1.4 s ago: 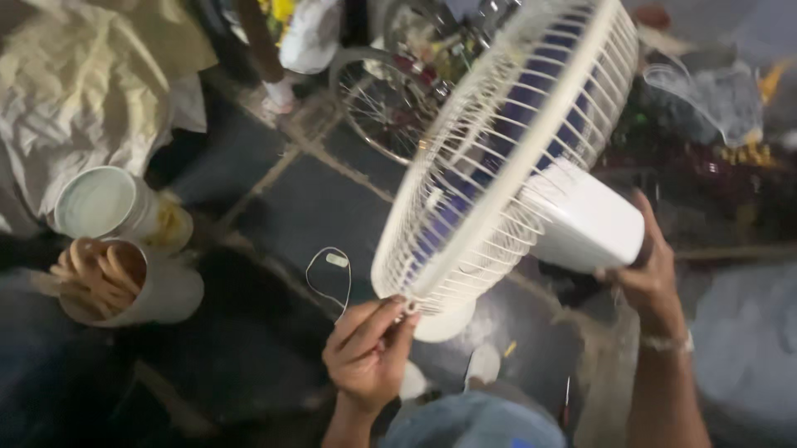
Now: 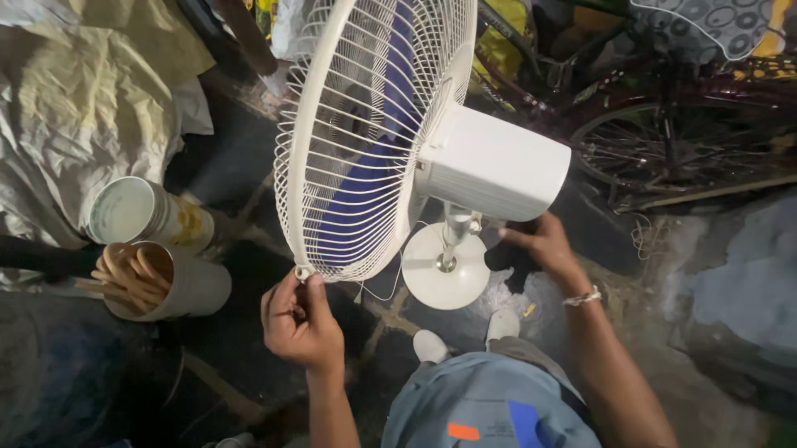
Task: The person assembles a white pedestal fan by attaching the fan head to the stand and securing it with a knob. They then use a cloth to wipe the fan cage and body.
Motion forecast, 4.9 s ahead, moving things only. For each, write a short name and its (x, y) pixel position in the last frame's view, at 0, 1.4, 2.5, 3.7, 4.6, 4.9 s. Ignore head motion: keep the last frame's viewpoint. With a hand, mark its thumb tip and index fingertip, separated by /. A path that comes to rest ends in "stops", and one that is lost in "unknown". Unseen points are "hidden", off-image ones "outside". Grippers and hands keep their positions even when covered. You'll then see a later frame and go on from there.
white pedestal fan: (411, 156) (424, 171) stops
black cloth: (512, 258) (503, 300) (491, 313) (465, 310) (394, 368) (382, 358)
green-handled screwdriver: hidden (445, 314) (461, 308) (476, 313) (572, 230) (515, 200)
left hand: (314, 274)/(298, 269) (458, 314)/(456, 304) (479, 304)/(475, 311) (443, 309)/(444, 308) (405, 345)/(406, 351) (388, 334)/(382, 340)
right hand: (501, 236)/(508, 212) (513, 300)/(507, 267) (504, 341)/(510, 319) (506, 322)/(510, 306) (617, 264)/(645, 255) (553, 213)/(580, 208)

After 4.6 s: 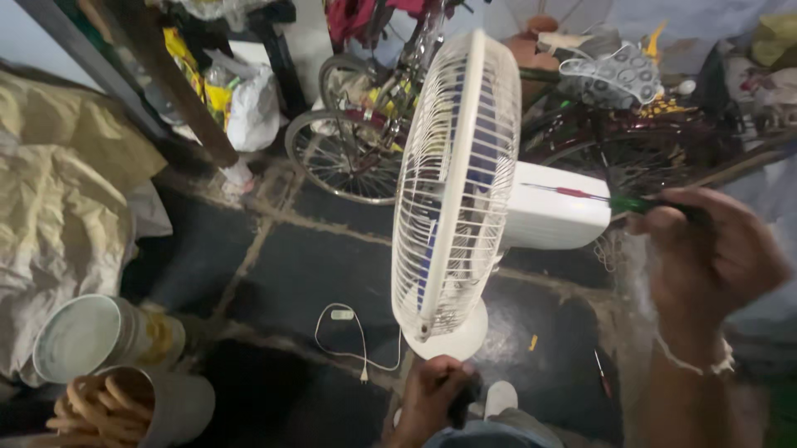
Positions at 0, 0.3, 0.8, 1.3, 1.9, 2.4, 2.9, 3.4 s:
white pedestal fan: (479, 205) (479, 205) (456, 202) (455, 193) (462, 189) (455, 190) (450, 194) (448, 191)
black cloth: (464, 398) (450, 391) (421, 367) (417, 363) (415, 359) hidden hidden hidden
green-handled screwdriver: (613, 202) (562, 192) (538, 180) (528, 182) (555, 209) (560, 107) (505, 108) (487, 103)
left hand: (469, 371)/(469, 378) (449, 365)/(443, 375) (409, 354)/(395, 357) (400, 337)/(387, 328) (401, 334)/(386, 326) (382, 337)/(370, 333) (367, 343)/(353, 335) (368, 340)/(354, 332)
right hand: (660, 212)/(672, 203) (598, 191)/(613, 184) (577, 171)/(584, 159) (559, 195)/(572, 181) (597, 226)/(613, 207) (608, 95)/(609, 89) (540, 90)/(532, 82) (512, 81)/(503, 80)

